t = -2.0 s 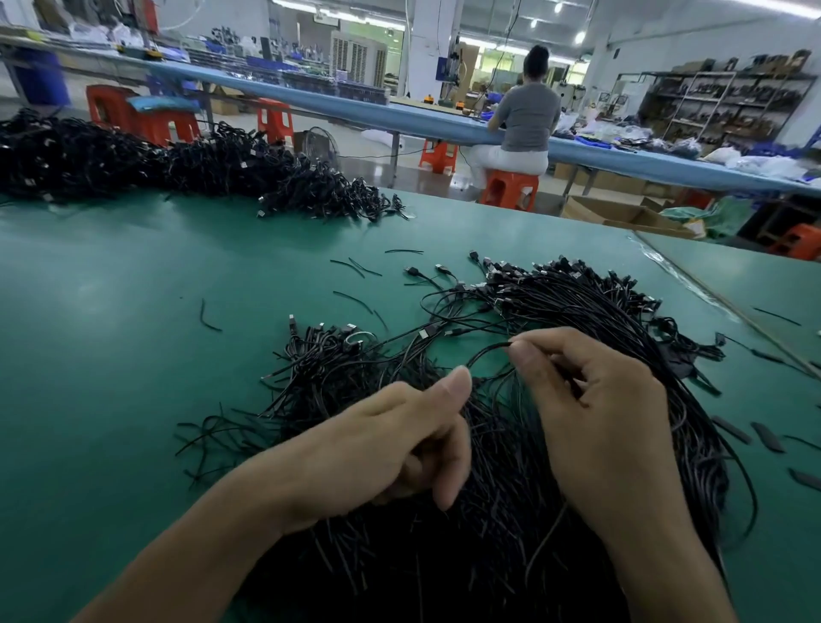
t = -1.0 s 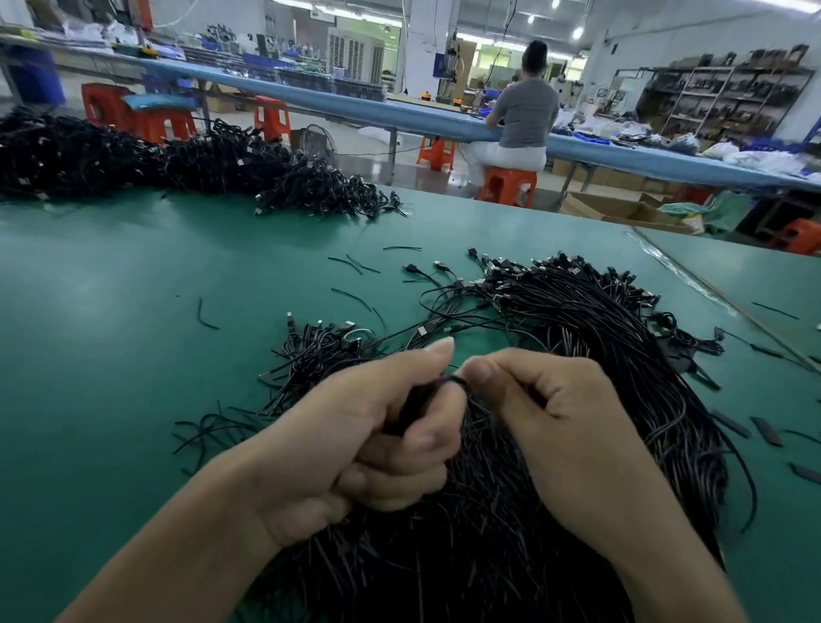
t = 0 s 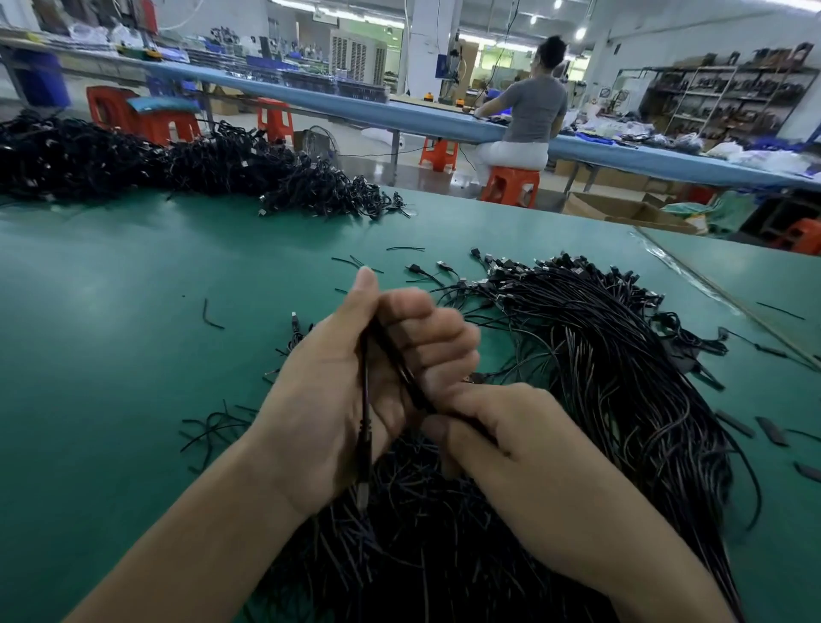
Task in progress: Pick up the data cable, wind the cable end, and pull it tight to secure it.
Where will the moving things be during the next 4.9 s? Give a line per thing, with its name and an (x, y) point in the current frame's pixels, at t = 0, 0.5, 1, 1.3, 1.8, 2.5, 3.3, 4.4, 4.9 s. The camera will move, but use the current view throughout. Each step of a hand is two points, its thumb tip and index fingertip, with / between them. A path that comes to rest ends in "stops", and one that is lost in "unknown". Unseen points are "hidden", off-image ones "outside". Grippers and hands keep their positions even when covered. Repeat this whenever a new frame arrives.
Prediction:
black USB data cable: (391, 372) (434, 428) (414, 450) (417, 445) (381, 346) (367, 348) (416, 384) (430, 451) (438, 482)
left hand: (375, 262)/(432, 321) (468, 364)/(463, 480) (481, 363)/(418, 440) (414, 381)/(392, 422) (386, 304)/(379, 381) (358, 293)/(380, 386) (401, 328)/(455, 369) unknown
right hand: (423, 413)/(439, 457) (441, 410)/(461, 421) (455, 397)/(471, 403) (434, 389)/(452, 389) (441, 441)/(474, 450) (478, 432)/(492, 465) (414, 421)/(421, 388) (429, 442)/(425, 440) (434, 470)/(420, 459)

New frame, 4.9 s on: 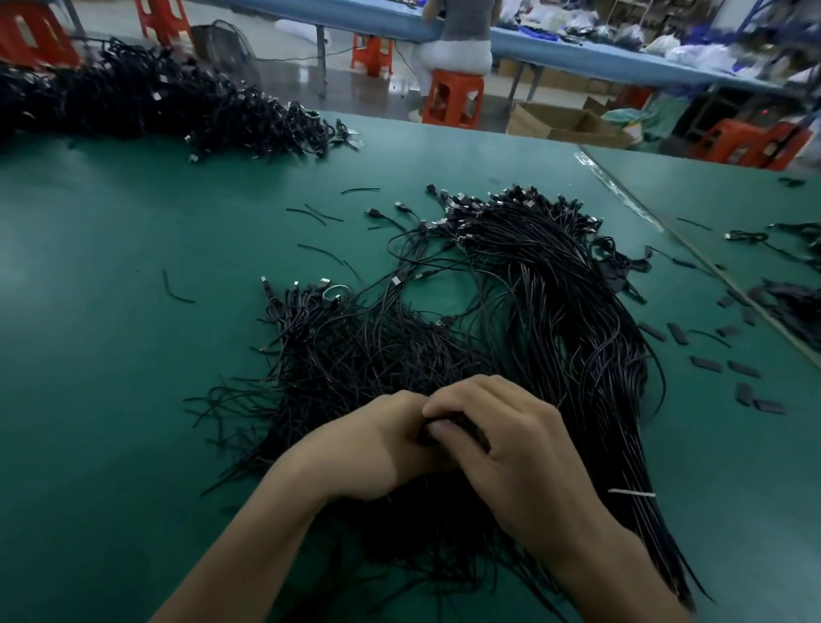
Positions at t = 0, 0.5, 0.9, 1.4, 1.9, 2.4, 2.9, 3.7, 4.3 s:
black USB data cable: (439, 429) (437, 412) (436, 393) (431, 394) (438, 380) (448, 359) (428, 345) (425, 347) (389, 356)
right hand: (434, 419)/(423, 414) (426, 413)/(401, 387) (432, 400)/(427, 376) (430, 391)/(411, 380) (448, 361)/(439, 358) (465, 352)/(457, 363) (435, 368)/(424, 344) (431, 332)/(419, 338) (408, 357)/(406, 383)

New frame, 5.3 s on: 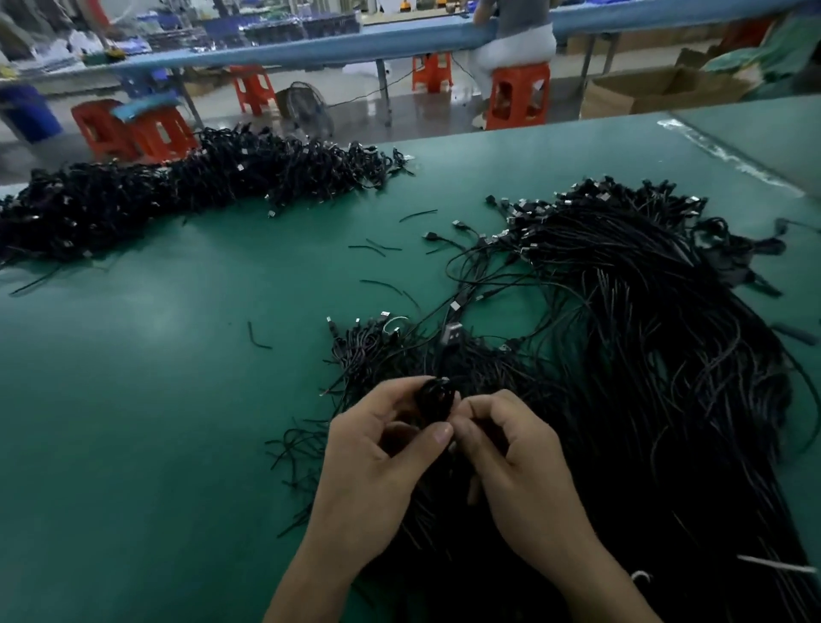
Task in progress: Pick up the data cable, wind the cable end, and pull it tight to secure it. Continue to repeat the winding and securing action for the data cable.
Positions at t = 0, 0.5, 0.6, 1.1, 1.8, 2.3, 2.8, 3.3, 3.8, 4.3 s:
black USB data cable: (437, 401) (454, 424) (456, 416) (435, 388) (402, 333) (376, 340) (381, 347) (387, 356) stops
black USB data cable: hidden hidden hidden hidden hidden hidden (567, 341) (456, 394) (465, 334) (534, 359)
left hand: (451, 431)/(451, 383) (477, 443)/(451, 411) (470, 436)/(451, 413) (455, 409)/(424, 364) (417, 356)/(417, 318) (368, 337)/(369, 334) (466, 355)/(478, 300) (530, 313)/(542, 317) (405, 263)/(361, 308) (525, 341)/(499, 374)
right hand: (451, 416)/(441, 425) (468, 406)/(463, 414) (466, 407)/(460, 416) (456, 411)/(446, 418) (544, 371)/(535, 370) (534, 351)/(547, 389) (572, 316)/(558, 341) (453, 444)/(475, 487) (685, 382)/(688, 403) (535, 366)/(532, 386)

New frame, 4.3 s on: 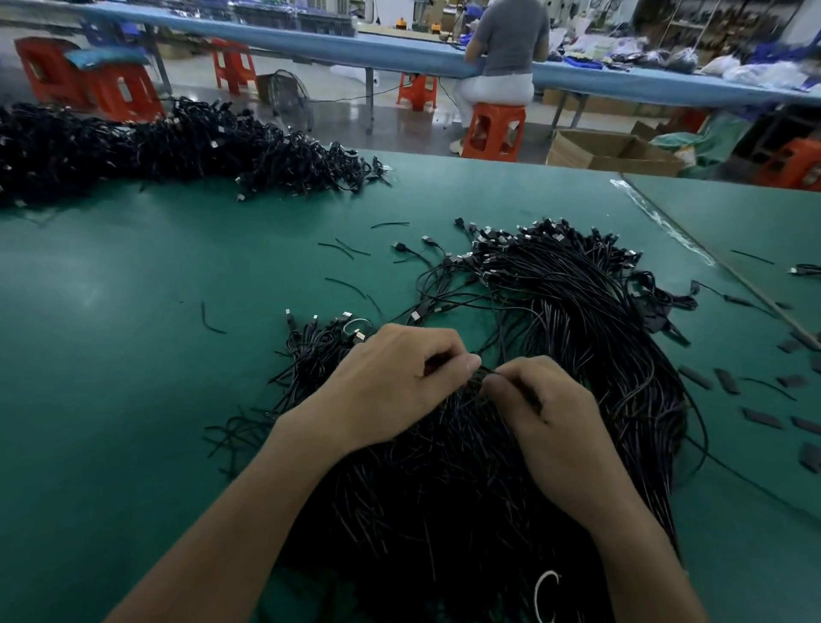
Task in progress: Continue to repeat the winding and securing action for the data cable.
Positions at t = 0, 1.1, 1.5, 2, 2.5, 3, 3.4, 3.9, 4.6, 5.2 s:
black USB data cable: (485, 370) (417, 384) (424, 391) (436, 390) (399, 374) (425, 382) (410, 381) (426, 411) (429, 400) (374, 359)
left hand: (479, 353)/(451, 381) (432, 346)/(467, 322) (420, 381)/(472, 378) (454, 346)/(465, 422) (390, 306)/(436, 308) (442, 339)/(423, 402) (412, 327)/(445, 342) (456, 364)/(435, 440) (434, 352)/(444, 429) (368, 313)/(379, 383)
right hand: (484, 376)/(479, 395) (431, 422)/(427, 431) (430, 423)/(428, 440) (454, 362)/(455, 384) (423, 418)/(419, 444) (461, 374)/(447, 387) (424, 422)/(417, 438) (436, 415)/(452, 418) (446, 378)/(453, 387) (458, 432)/(465, 448)

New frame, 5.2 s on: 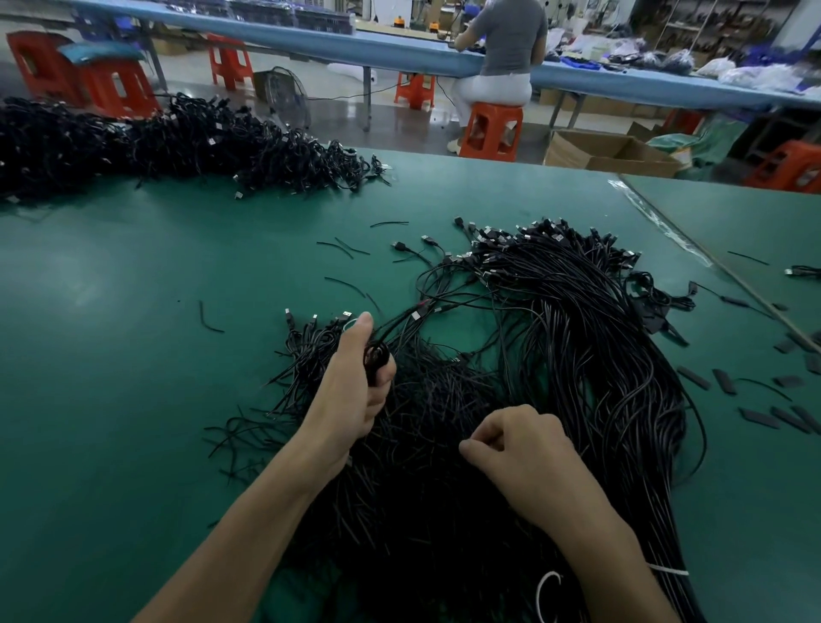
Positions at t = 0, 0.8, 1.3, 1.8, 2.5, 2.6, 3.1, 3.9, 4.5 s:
black USB data cable: (377, 360) (395, 370) (404, 367) (399, 363) (414, 372) (415, 372) (417, 426) (444, 426) (438, 426)
short black twist tie: hidden hidden hidden (472, 391) (429, 380) (428, 380) hidden hidden hidden
left hand: (371, 313)/(382, 383) (381, 322)/(401, 402) (403, 330)/(403, 373) (391, 325)/(408, 377) (406, 319)/(462, 333) (406, 317)/(462, 346) (434, 374)/(434, 419) (476, 464)/(457, 458) (464, 439)/(461, 436)
right hand: (461, 432)/(467, 448) (460, 425)/(458, 434) (454, 447)/(457, 453) (465, 395)/(468, 404) (438, 392)/(428, 398) (437, 391)/(427, 397) (414, 406)/(413, 415) (430, 412)/(426, 397) (440, 398)/(436, 405)

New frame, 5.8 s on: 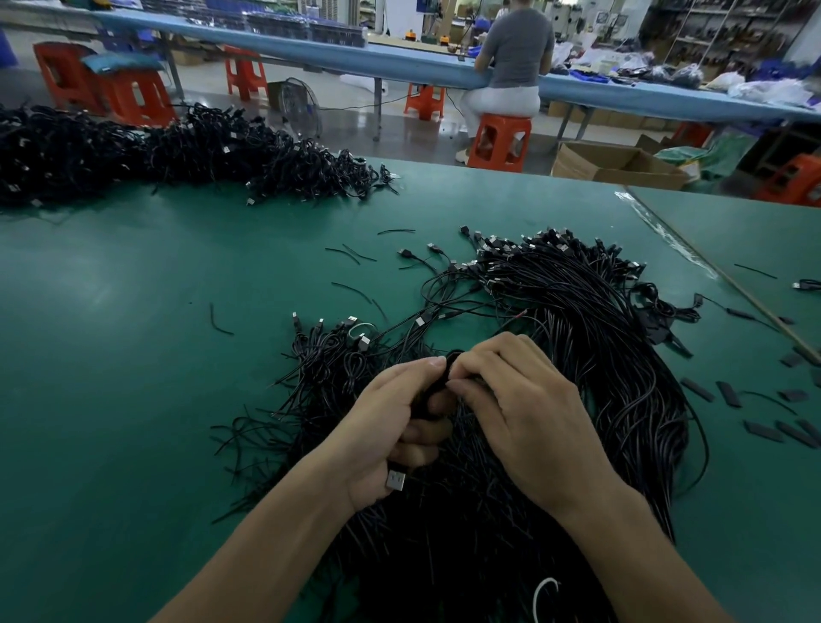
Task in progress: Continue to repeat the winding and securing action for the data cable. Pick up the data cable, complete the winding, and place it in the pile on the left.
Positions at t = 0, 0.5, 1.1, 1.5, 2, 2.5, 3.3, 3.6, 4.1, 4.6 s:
black USB data cable: (434, 392) (459, 353) (439, 381) (443, 364) (454, 364) (432, 385) (437, 395) (423, 381) (337, 332) (339, 331)
left hand: (448, 355)/(448, 390) (449, 351)/(454, 345) (434, 331)/(457, 363) (447, 377)/(457, 344) (455, 397)/(470, 403) (384, 329)/(452, 363) (436, 337)/(480, 383) (447, 389)/(462, 392) (349, 332)/(325, 324) (348, 345)/(352, 345)
right hand: (456, 375)/(457, 379) (458, 361)/(450, 367) (451, 367)/(442, 373) (465, 361)/(462, 372) (466, 362)/(463, 364) (445, 389)/(440, 387) (447, 385)/(441, 382) (439, 401)/(433, 406) (523, 404)/(517, 407) (520, 406)/(531, 420)

